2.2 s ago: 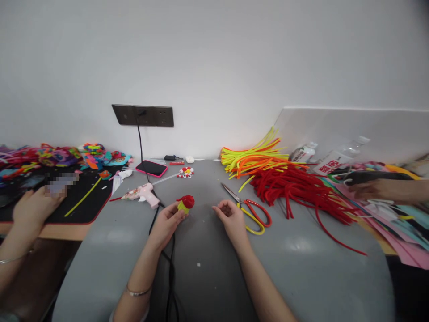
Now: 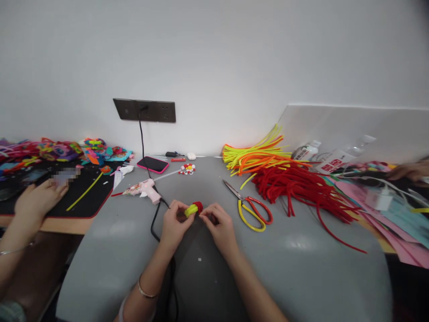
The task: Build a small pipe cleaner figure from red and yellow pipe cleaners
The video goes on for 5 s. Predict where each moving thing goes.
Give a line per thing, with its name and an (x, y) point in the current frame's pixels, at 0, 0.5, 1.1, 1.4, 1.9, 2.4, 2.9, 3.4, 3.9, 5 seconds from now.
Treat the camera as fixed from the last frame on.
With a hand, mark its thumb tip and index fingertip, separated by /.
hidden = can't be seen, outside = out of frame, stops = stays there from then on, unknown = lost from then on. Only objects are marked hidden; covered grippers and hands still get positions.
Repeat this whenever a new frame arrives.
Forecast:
red and yellow pipe cleaner figure: (194, 209) (193, 209) (193, 207) (191, 206) (184, 205) (126, 218) (135, 223) (144, 223) (153, 222) (133, 198)
pink hot glue gun: (145, 189) (145, 189) (145, 189) (145, 189) (145, 189) (145, 189) (143, 187) (183, 181) (189, 189) (229, 185)
short red pipe cleaner piece: (117, 194) (117, 194) (117, 194) (117, 194) (117, 194) (117, 194) (115, 203) (150, 187) (159, 203) (144, 194)
left hand: (195, 214)/(190, 212) (195, 211)/(187, 212) (188, 205)/(187, 202) (185, 202)/(184, 201) (180, 206)/(177, 201) (121, 227)/(117, 220) (129, 230)/(126, 224) (137, 217)/(141, 212) (154, 209)/(157, 208) (128, 197)/(121, 193)
right hand: (202, 215)/(200, 217) (200, 215)/(198, 216) (214, 207)/(212, 207) (218, 205)/(218, 211) (219, 201)/(216, 207) (161, 195)/(162, 193) (152, 199)/(156, 193) (186, 188)/(187, 191) (195, 196)/(192, 199) (226, 193)/(228, 200)

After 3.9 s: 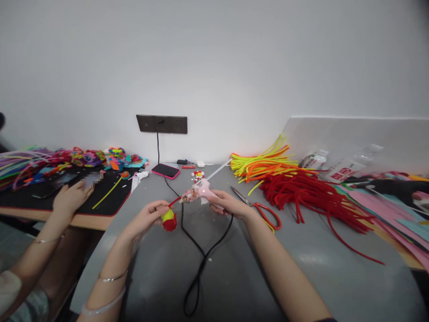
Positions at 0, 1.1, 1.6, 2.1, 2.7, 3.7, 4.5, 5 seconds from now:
red and yellow pipe cleaner figure: (169, 219) (150, 198) (187, 210) (193, 211) (192, 210) (153, 214) (129, 232) (167, 218)
pink hot glue gun: (201, 191) (237, 187) (233, 223) (230, 227) (230, 228) (222, 199) (149, 202) (153, 202)
short red pipe cleaner piece: (174, 202) (162, 193) stops
left hand: (170, 207)/(172, 208) (147, 197)/(141, 193) (186, 212)/(177, 210) (193, 216)/(184, 214) (192, 216)/(184, 215) (143, 213)/(148, 214) (116, 232)/(123, 230) (163, 221)/(157, 222)
right hand: (206, 197)/(203, 201) (234, 195)/(237, 202) (230, 232)/(216, 235) (225, 238)/(215, 240) (223, 239)/(220, 248) (221, 208)/(219, 215) (148, 208)/(156, 213) (181, 198)/(179, 202)

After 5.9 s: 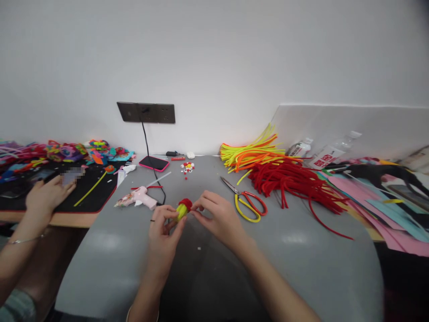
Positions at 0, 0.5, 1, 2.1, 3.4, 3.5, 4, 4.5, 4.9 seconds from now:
red and yellow pipe cleaner figure: (184, 208) (184, 212) (181, 212) (178, 208) (195, 217) (195, 216) (185, 207) (185, 204) (190, 199)
left hand: (184, 218)/(179, 219) (183, 217)/(181, 214) (180, 215)/(176, 215) (173, 212)/(168, 216) (192, 223)/(185, 225) (192, 224)/(185, 225) (184, 218)/(181, 218) (181, 205)/(176, 202) (188, 207)/(182, 200)
right hand: (194, 209)/(193, 212) (196, 211)/(195, 218) (189, 212)/(190, 219) (197, 223)/(188, 217) (200, 220)/(200, 220) (200, 220)/(202, 221) (226, 214)/(228, 219) (236, 210)/(235, 214) (238, 210)/(237, 215)

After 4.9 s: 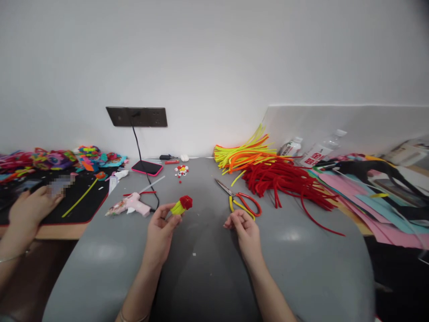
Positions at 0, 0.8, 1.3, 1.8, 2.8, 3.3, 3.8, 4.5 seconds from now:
red and yellow pipe cleaner figure: (182, 205) (189, 211) (197, 217) (195, 219) (199, 223) (196, 224) (198, 225) (183, 212)
left hand: (181, 213)/(175, 206) (188, 223)/(186, 218) (195, 231)/(197, 227) (195, 235)/(191, 231) (195, 239)/(193, 236) (194, 234)/(187, 233) (194, 233)/(187, 234) (179, 221)/(178, 215)
right hand: (232, 213)/(231, 218) (223, 218)/(227, 222) (206, 222)/(207, 226) (209, 223)/(209, 229) (208, 225)/(215, 235) (204, 228)/(208, 242) (202, 231)/(196, 239) (218, 221)/(218, 239)

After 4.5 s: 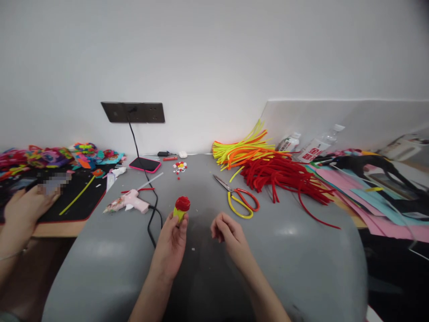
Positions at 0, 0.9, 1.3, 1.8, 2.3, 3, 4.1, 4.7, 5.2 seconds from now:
red and yellow pipe cleaner figure: (181, 207) (189, 212) (196, 215) (189, 213) (185, 210) (176, 199) (196, 192) stops
left hand: (178, 217)/(176, 211) (186, 216)/(186, 219) (193, 222)/(192, 219) (188, 223)/(186, 220) (182, 222)/(185, 215) (178, 206)/(165, 208) (188, 214)/(188, 208) (201, 238)/(198, 231) (198, 232)/(201, 224)
right hand: (216, 217)/(216, 234) (205, 225)/(212, 228) (203, 222)/(201, 219) (218, 213)/(217, 212) (218, 217)/(212, 212) (226, 212)/(224, 207) (219, 209)/(217, 214) (202, 225)/(201, 225) (199, 232)/(198, 229)

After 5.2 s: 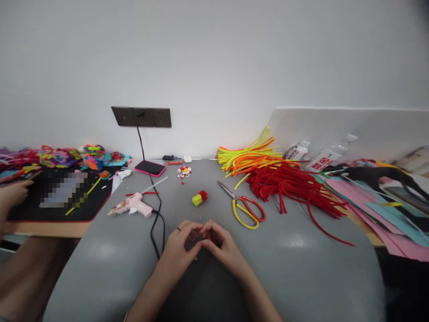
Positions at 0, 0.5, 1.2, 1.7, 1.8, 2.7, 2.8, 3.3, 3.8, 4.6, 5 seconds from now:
red and yellow pipe cleaner figure: (200, 198) (200, 198) (200, 198) (200, 198) (200, 198) (200, 198) (200, 198) (200, 198) (200, 198) (200, 185) (195, 171)
left hand: (202, 241)/(205, 232) (200, 232)/(204, 234) (196, 230)/(195, 243) (210, 246)/(213, 241) (211, 249)/(214, 242) (189, 237)/(192, 255) (182, 232)/(184, 253) (187, 237)/(186, 242) (190, 231)/(192, 226) (201, 191)/(194, 192) (198, 176)/(191, 180)
right hand: (203, 241)/(202, 237) (207, 233)/(201, 239) (207, 236)/(201, 233) (210, 244)/(204, 239) (211, 246)/(205, 239) (221, 232)/(210, 233) (224, 231)/(210, 234) (218, 224)/(218, 236) (218, 224)/(217, 235) (215, 208)/(215, 227) (210, 171)/(210, 175)

